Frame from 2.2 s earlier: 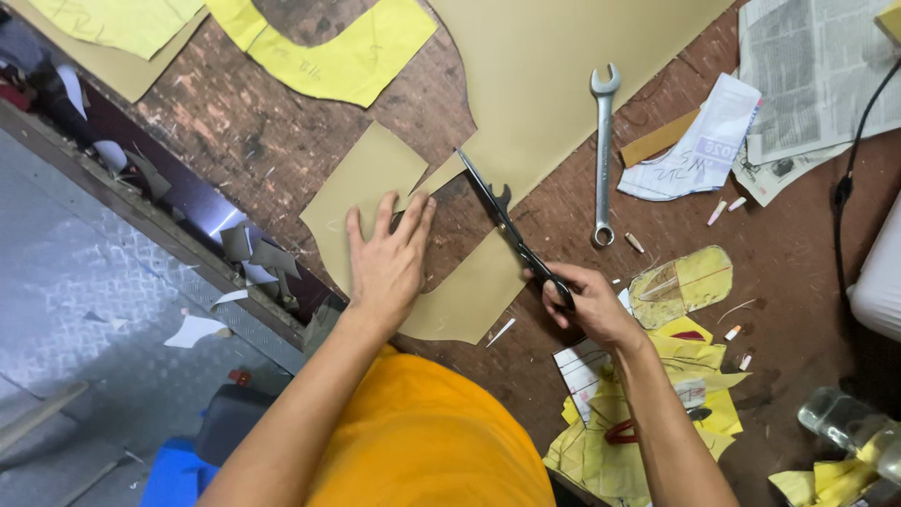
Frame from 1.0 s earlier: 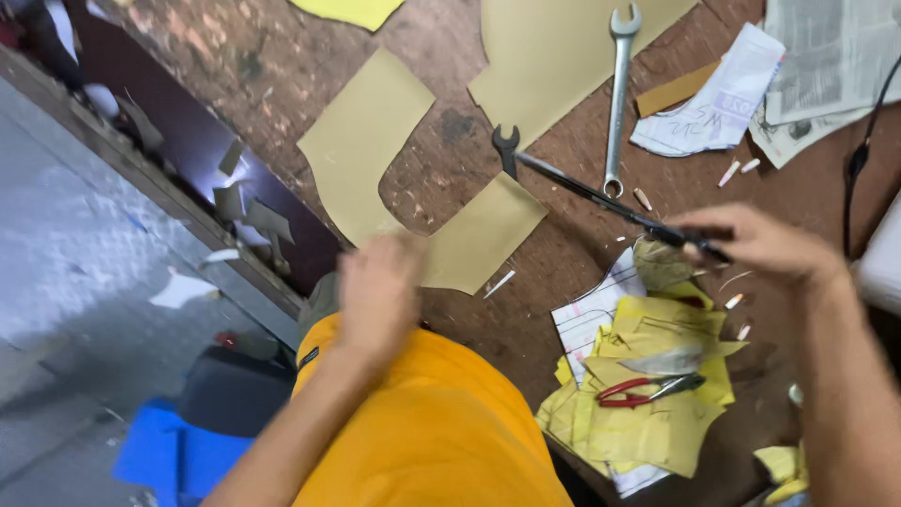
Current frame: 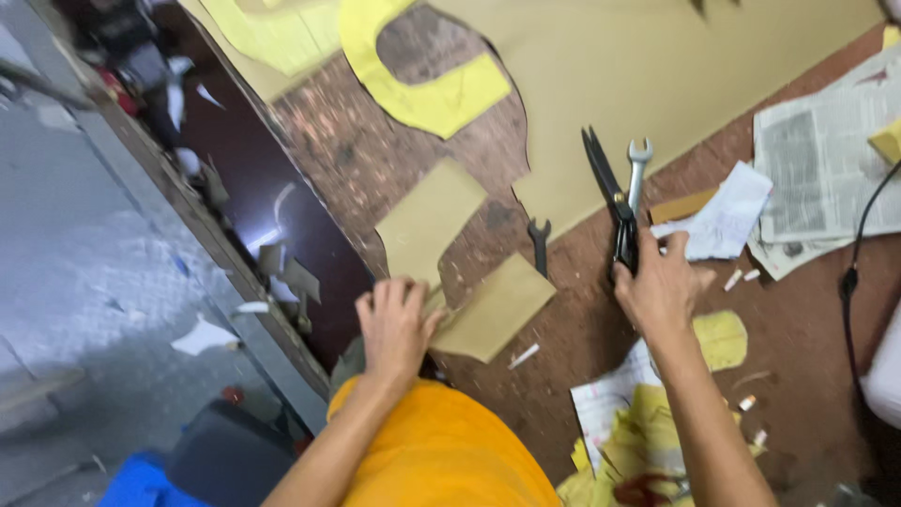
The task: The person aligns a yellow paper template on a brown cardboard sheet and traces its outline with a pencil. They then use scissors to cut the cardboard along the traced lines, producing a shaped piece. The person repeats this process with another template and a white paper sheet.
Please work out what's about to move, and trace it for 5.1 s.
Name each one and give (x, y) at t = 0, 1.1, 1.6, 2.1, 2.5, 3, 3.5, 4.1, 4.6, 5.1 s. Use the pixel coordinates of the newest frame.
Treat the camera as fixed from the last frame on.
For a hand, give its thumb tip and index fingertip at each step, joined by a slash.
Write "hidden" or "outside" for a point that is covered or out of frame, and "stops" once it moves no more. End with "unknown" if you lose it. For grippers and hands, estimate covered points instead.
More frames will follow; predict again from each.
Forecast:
black scissors: (619, 204) (664, 237) stops
U-shaped tan piece with white back: (434, 289) (405, 376) (443, 370) (415, 368) (422, 325) (445, 329) (471, 374) (398, 308) (484, 366) (538, 394)
left hand: (434, 315)/(422, 288) (431, 317)/(415, 258) (429, 331)/(435, 239) (386, 271)/(370, 205) (403, 276)/(395, 226) (433, 324)/(444, 266) (453, 351)/(479, 320) (377, 292)/(387, 287) (447, 364)/(461, 286) (509, 385)/(527, 323)
right hand: (618, 267)/(641, 231) (456, 318)/(447, 295) (461, 357)/(460, 288) (472, 373)/(476, 361) (495, 375)/(496, 346) (500, 304)/(489, 295) (553, 292)/(525, 303) (486, 320)/(491, 290) (499, 334)/(491, 313) (565, 362)/(575, 337)

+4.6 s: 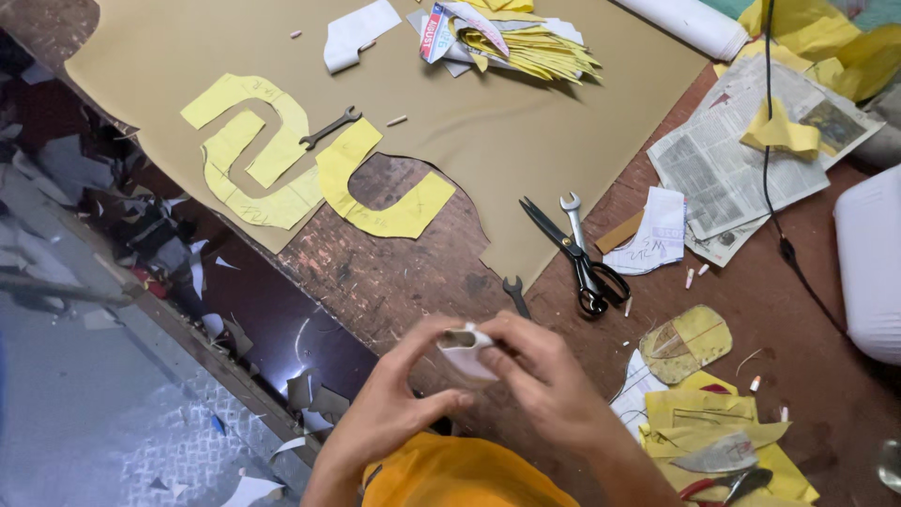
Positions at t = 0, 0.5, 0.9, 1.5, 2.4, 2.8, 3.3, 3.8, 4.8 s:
U-shaped tan piece with white back: (469, 352) (517, 357) (537, 381) (515, 397) (483, 408) (490, 429) (508, 358) (518, 372) (440, 387)
left hand: (463, 392)/(454, 334) (514, 394)/(508, 344) (497, 391)/(492, 359) (482, 399)/(488, 339) (469, 408)/(462, 377) (472, 421)/(461, 403) (486, 389)/(476, 345) (487, 385)/(479, 368) (408, 392)/(409, 331)
right hand: (488, 353)/(479, 342) (540, 357)/(540, 338) (574, 375)/(577, 330) (553, 405)/(555, 346) (501, 390)/(507, 380) (503, 392)/(504, 377) (547, 323)/(533, 322) (574, 340)/(565, 336) (481, 413)/(495, 403)

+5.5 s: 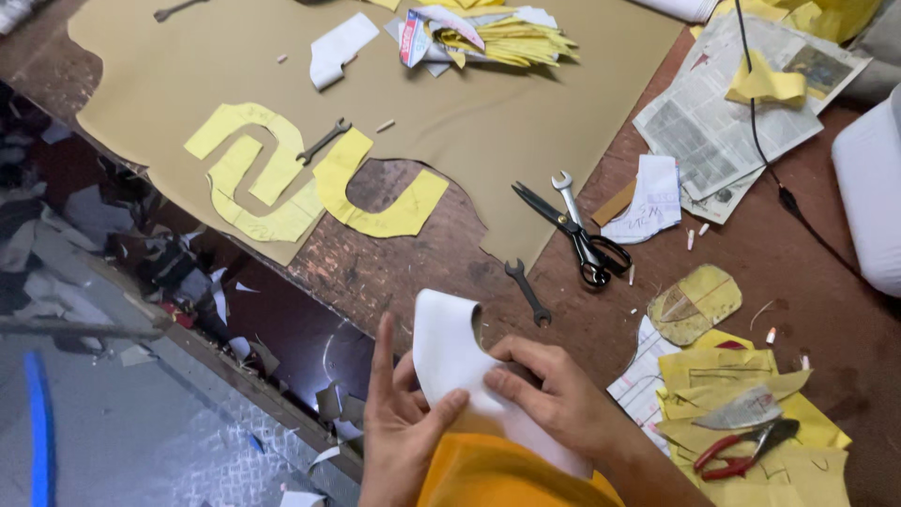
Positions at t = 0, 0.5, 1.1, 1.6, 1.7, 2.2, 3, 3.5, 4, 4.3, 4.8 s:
U-shaped tan piece with white back: (472, 377) (449, 381) (442, 376) (463, 367) (466, 365) (475, 363) (451, 371) (447, 354) (454, 347) (458, 339) (458, 339)
left hand: (464, 394)/(396, 314) (424, 399)/(400, 328) (407, 401)/(381, 329) (431, 405)/(399, 319) (434, 409)/(402, 315) (438, 408)/(408, 315) (416, 410)/(397, 329) (417, 367)/(426, 309) (471, 374)/(462, 349) (502, 390)/(474, 353) (507, 388)/(483, 353)
right hand: (489, 383)/(485, 382) (528, 399)/(517, 393) (548, 389)/(537, 384) (568, 359)/(559, 361) (570, 351)/(563, 355) (575, 344)/(567, 348) (547, 373)/(541, 379) (500, 369)/(500, 372) (517, 368)/(522, 355) (576, 294)/(591, 262) (588, 278)/(591, 257)

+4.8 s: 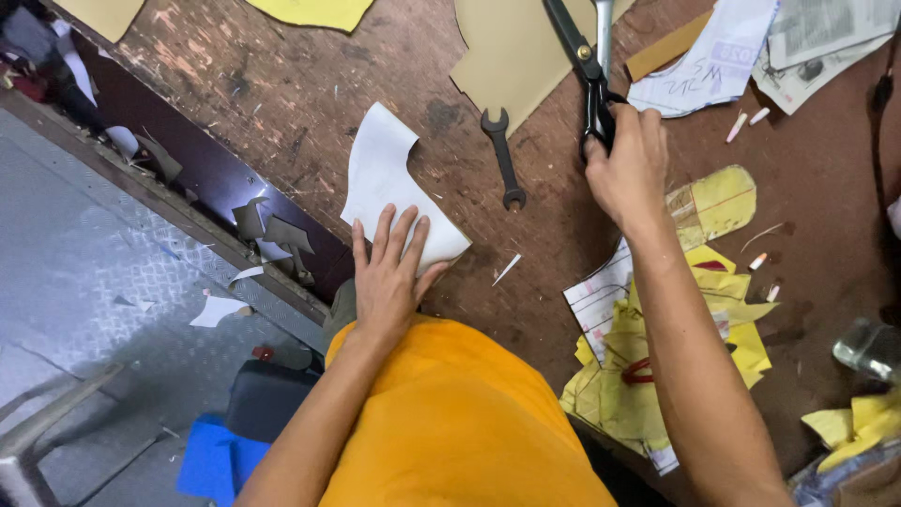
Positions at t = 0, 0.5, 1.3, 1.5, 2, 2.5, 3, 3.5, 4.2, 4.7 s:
black scissors: (588, 68) (580, 173) (566, 278) (541, 267) (527, 260) (527, 259) (526, 258) (524, 255) stops
right hand: (597, 139)/(616, 106) (600, 219)/(599, 217) (627, 322)/(603, 313) (598, 311)/(576, 296) (582, 314)/(563, 288) (583, 311)/(566, 286) (584, 308)/(566, 285) (581, 305)/(563, 280) (579, 309)/(563, 280) (572, 304)/(558, 275)

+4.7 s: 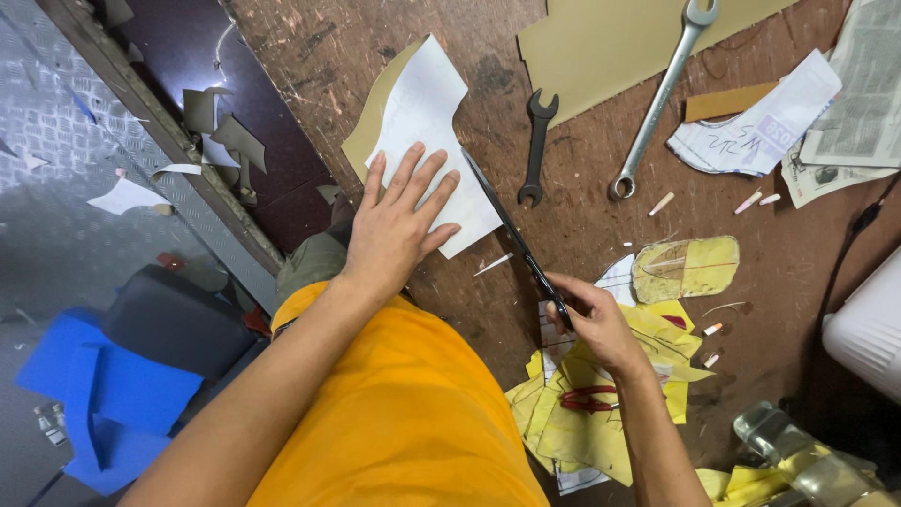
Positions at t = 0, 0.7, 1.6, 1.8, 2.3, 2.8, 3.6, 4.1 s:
black scissors: (520, 242) (612, 217) (596, 234) stops
U-shaped tan piece with white back: (421, 145) (442, 190) (416, 151) (477, 33) outside outside outside outside
yellow U-shaped paper template: hidden outside outside outside outside outside (363, 4) outside
left hand: (456, 226)/(454, 174) (442, 180)/(430, 111) (410, 39)/outside outside outside outside outside outside
right hand: (548, 309)/(542, 277) (600, 287)/(614, 260) (446, 169)/(452, 157) (518, 11)/outside outside outside outside outside

